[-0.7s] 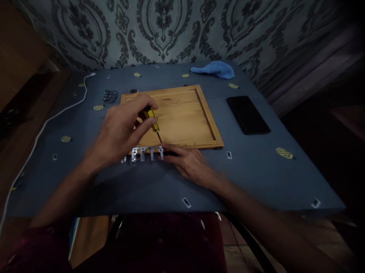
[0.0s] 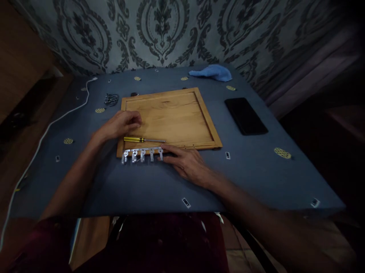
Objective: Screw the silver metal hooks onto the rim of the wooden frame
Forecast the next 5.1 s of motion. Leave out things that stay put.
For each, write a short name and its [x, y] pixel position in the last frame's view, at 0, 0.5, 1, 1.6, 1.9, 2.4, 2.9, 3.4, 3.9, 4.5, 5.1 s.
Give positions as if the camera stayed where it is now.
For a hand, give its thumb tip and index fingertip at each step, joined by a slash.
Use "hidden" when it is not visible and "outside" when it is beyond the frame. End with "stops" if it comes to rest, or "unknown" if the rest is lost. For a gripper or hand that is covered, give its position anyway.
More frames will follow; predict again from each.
yellow and black screwdriver: [140, 140] [140, 140] [140, 140] [140, 140] [140, 140] [140, 140] [136, 130] [140, 132] [147, 136] [160, 128] [161, 125]
left hand: [142, 127]/[140, 126] [160, 161]/[165, 139] [162, 161]/[164, 136] [161, 162]/[164, 136] [162, 162]/[164, 136] [137, 139]/[139, 137] [135, 132]/[133, 129] [144, 131]/[140, 124] [154, 135]/[148, 131] [162, 132]/[169, 115] [164, 128]/[173, 113]
right hand: [173, 160]/[160, 161] [171, 161]/[161, 162] [173, 161]/[162, 162] [172, 158]/[157, 152] stops

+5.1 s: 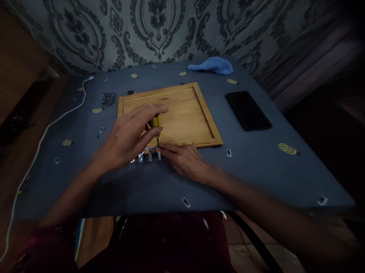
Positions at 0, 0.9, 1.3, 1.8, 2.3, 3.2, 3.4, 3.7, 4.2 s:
right hand: [171, 156]/[155, 150] [172, 156]/[155, 149] [172, 156]/[154, 149] [171, 156]/[155, 149] [172, 156]/[155, 149] [170, 157]/[158, 159] stops

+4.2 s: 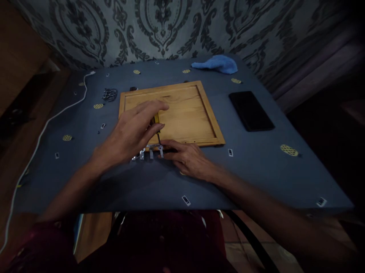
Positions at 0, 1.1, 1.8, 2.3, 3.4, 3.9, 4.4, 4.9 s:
left hand: [161, 124]/[168, 109] [159, 126]/[170, 110] [158, 128]/[169, 109] [161, 126]/[165, 108] [158, 129]/[171, 104] [157, 127]/[169, 106] [162, 124]/[164, 100] [164, 130]/[169, 111]
right hand: [173, 156]/[159, 157] [172, 158]/[160, 158] [173, 156]/[157, 148] [173, 155]/[157, 148] [173, 157]/[159, 158] stops

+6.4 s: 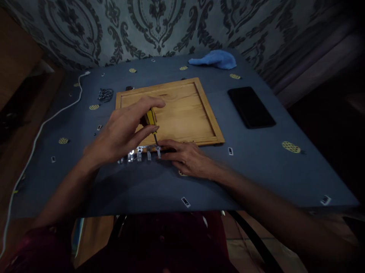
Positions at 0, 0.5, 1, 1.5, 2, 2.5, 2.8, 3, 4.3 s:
yellow and black screwdriver: [152, 122] [155, 123] [156, 124] [148, 114] [155, 123] [157, 124] [156, 126] [157, 128] [154, 127]
left hand: [155, 126]/[164, 106] [159, 127]/[168, 109] [161, 128]/[168, 106] [153, 120]/[160, 95] [159, 128]/[168, 107] [160, 128]/[169, 111] [162, 131]/[168, 117] [165, 133]/[166, 120] [170, 104]/[165, 124]

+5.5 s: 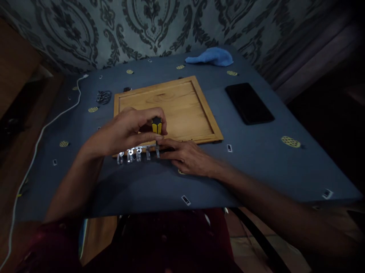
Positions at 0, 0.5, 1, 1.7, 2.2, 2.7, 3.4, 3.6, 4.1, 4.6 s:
yellow and black screwdriver: [157, 130] [155, 125] [152, 124] [155, 128] [153, 126] [146, 123] [146, 124] [145, 119] [144, 119] [138, 108]
left hand: [168, 143]/[165, 134] [169, 134]/[159, 129] [164, 131]/[158, 126] [163, 135]/[160, 130] [163, 133]/[159, 128] [157, 131]/[153, 124] [158, 129]/[154, 126] [159, 125]/[153, 122] [161, 126]/[153, 121] [152, 113]/[138, 104]

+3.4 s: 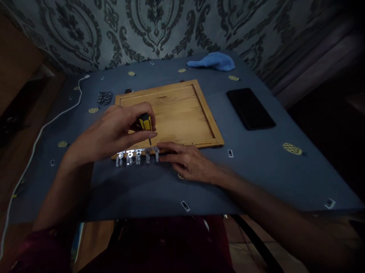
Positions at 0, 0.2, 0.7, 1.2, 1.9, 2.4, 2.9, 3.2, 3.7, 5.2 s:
yellow and black screwdriver: [147, 127] [151, 120] [154, 117] [149, 107] [132, 130] [130, 134] stops
left hand: [159, 133]/[155, 129] [160, 129]/[154, 125] [162, 130]/[154, 124] [154, 116]/[140, 107] [137, 133]/[131, 132] [92, 127]/[92, 130] [96, 137]/[97, 137] [94, 139]/[97, 139] [91, 137]/[94, 137] [158, 147]/[161, 147]

